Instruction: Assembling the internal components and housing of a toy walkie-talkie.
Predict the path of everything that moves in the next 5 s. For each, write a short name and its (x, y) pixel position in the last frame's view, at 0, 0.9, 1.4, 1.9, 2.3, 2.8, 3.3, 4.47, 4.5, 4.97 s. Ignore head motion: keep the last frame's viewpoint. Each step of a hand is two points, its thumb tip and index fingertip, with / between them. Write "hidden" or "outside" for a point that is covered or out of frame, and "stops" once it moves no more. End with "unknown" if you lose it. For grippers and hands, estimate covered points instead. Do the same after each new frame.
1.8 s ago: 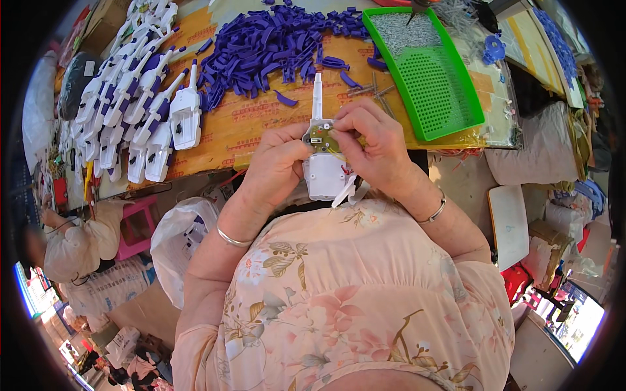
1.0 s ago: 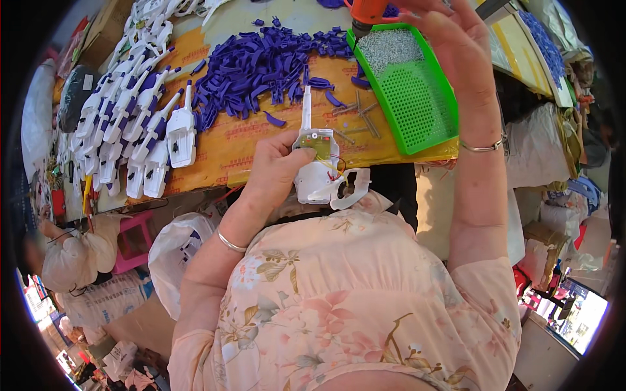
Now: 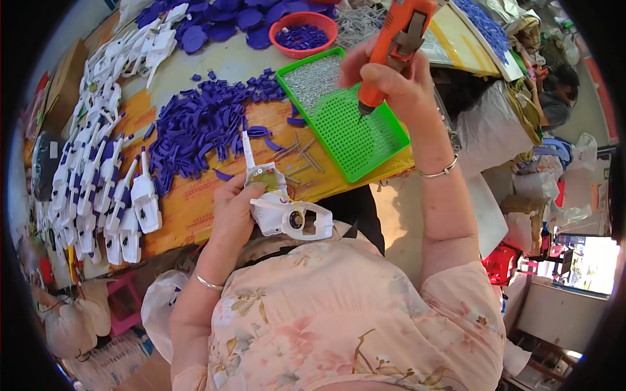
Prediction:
orange electric screwdriver: (396, 44) (410, 49) (419, 50) (369, 101) (350, 101) (344, 105) (353, 100) (302, 31) stops
left hand: (262, 186)/(271, 171) (261, 188)/(269, 171) (259, 189)/(266, 174) (266, 185)/(273, 169) (268, 185)/(276, 171) (269, 184)/(277, 173) (269, 183)/(276, 171) (262, 187)/(262, 176) (262, 187)/(263, 177) (262, 187)/(254, 166)
right hand: (367, 67)/(361, 49) (374, 49)/(385, 53) (383, 52)/(389, 50) (279, 169)/(294, 143) (253, 167)/(278, 141) (252, 167)/(276, 139) (275, 176)/(277, 126) (276, 184)/(270, 171) stops

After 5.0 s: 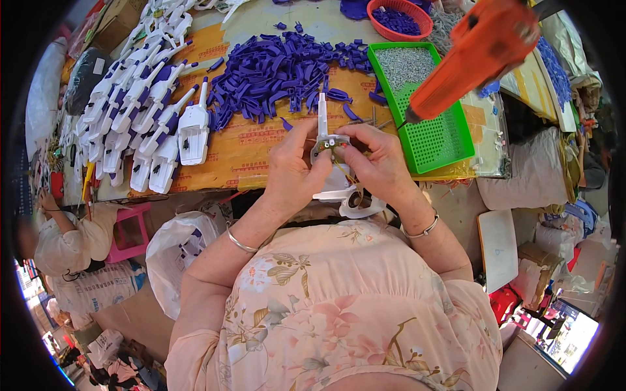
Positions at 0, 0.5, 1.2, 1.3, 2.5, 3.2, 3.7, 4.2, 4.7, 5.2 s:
white toy walkie-talkie housing with circuit board and wired cover: (331, 166) (331, 168) (327, 168) (327, 168) (325, 174) (325, 176) (324, 177) stops
left hand: (328, 150)/(326, 128) (320, 145)/(323, 137) (310, 142)/(311, 141) (309, 143)/(310, 141) (315, 148)/(318, 132) (315, 153)/(318, 140) (313, 154)/(317, 142) (311, 153)/(319, 135) (307, 151)/(315, 144) (308, 149)/(312, 144)
right hand: (342, 152)/(339, 137) (339, 149)/(336, 135) (333, 150)/(329, 138) (333, 150)/(328, 139) (334, 157)/(329, 150) (334, 158)/(329, 151) (333, 158)/(326, 151) (334, 157)/(328, 151) (332, 158)/(326, 153) (329, 156)/(322, 152)

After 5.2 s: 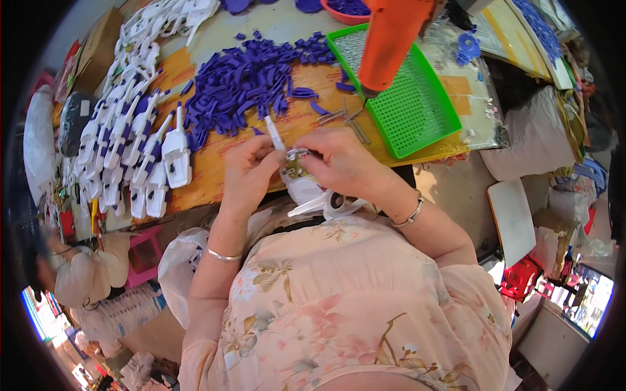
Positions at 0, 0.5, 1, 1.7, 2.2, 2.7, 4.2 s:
white toy walkie-talkie housing with circuit board and wired cover: (298, 178) (298, 179) (290, 173) (290, 181) (308, 192) stops
thin metal antenna spring: hidden hidden (330, 151) (311, 144) (298, 139) stops
left hand: (282, 154)/(287, 148) (279, 155)/(283, 148) (267, 143)/(271, 144) (270, 148)/(278, 147) (295, 149)/(306, 148) stops
right hand: (304, 157)/(298, 154) (303, 160)/(299, 157) (347, 108)/(345, 102) (342, 145)/(344, 144) (304, 141)/(301, 142) (301, 138)/(297, 131) (298, 134)/(302, 135)

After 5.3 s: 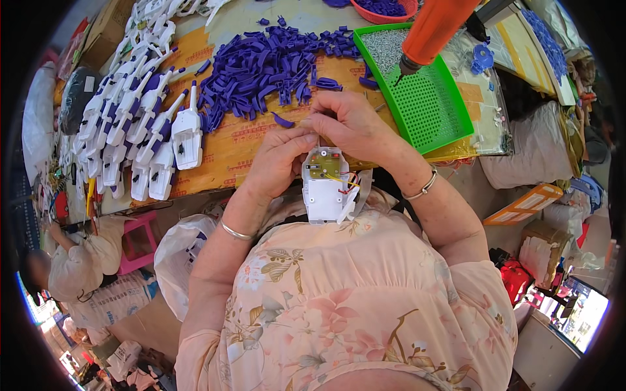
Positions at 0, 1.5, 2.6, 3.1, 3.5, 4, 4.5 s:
white toy walkie-talkie housing with circuit board and wired cover: (326, 183) (322, 184) (315, 170) (314, 174) stops
left hand: (311, 135)/(323, 142) (306, 158)/(312, 153) (298, 148)/(296, 148) (297, 152)/(292, 158) unknown
right hand: (309, 122)/(319, 125) (331, 153)/(337, 155) (324, 138)/(329, 140) stops

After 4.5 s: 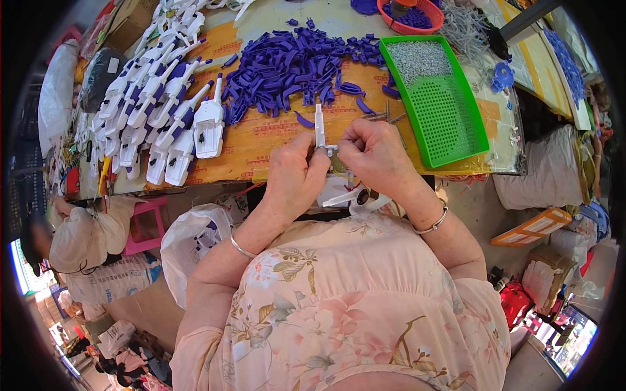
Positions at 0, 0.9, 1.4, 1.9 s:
left hand: (320, 153)/(316, 157) (318, 139)/(330, 142) (329, 134)/(340, 136) (329, 138)/(342, 137)
right hand: (345, 145)/(349, 148) (347, 142)/(352, 146) (340, 117)/(342, 119) (330, 115)/(334, 119)

